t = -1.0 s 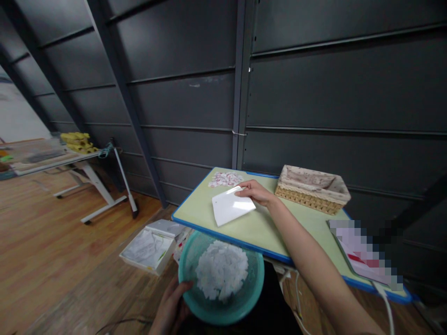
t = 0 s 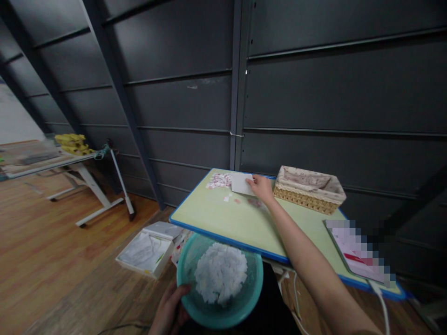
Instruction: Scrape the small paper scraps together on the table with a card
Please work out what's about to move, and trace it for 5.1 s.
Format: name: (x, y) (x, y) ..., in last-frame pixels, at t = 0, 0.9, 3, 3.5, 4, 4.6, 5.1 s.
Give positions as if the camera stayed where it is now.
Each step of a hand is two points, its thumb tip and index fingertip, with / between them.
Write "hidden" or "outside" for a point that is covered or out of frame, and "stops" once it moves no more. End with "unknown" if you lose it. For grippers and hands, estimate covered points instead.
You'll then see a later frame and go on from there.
white card: (242, 183) (237, 187) (228, 213) (238, 198) (240, 195) (239, 196) (234, 204)
small paper scrap: (226, 199) (226, 199) hidden (223, 216) (225, 212) (224, 216) (221, 230)
right hand: (248, 180)/(249, 183) (244, 182)/(243, 186) (231, 202)/(236, 203) (242, 193)/(247, 194) (243, 189)/(248, 191) (242, 191)/(247, 193) (238, 196)/(241, 197)

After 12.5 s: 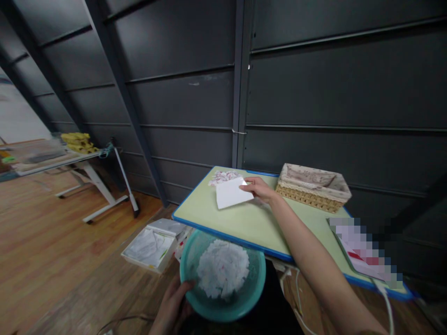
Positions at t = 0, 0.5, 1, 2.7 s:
white card: (233, 193) (250, 176) (244, 177) (240, 180)
right hand: (240, 188)/(238, 186) (257, 176)/(256, 175) (252, 178)/(251, 176) (249, 179)/(247, 180)

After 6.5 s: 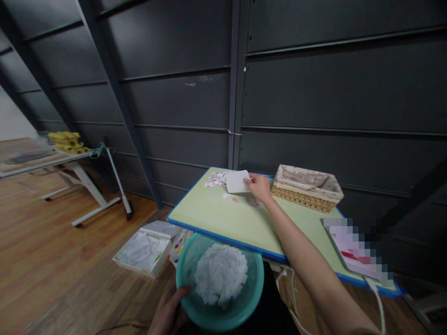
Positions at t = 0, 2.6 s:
small paper scrap: (225, 195) (226, 206)

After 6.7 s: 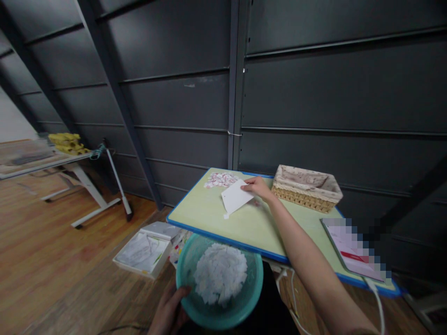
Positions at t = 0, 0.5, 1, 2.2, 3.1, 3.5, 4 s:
white card: (236, 196) (234, 199) (227, 208) (223, 212) (220, 209) (236, 187) (234, 189)
small paper scrap: (226, 216) (225, 218) (220, 229) (217, 235) hidden hidden hidden
right hand: (243, 188)/(241, 190) (239, 190)/(237, 191) (232, 199)/(230, 198) (228, 202)/(225, 201) (228, 199)/(224, 197) (243, 182)/(241, 178) (239, 185)/(237, 183)

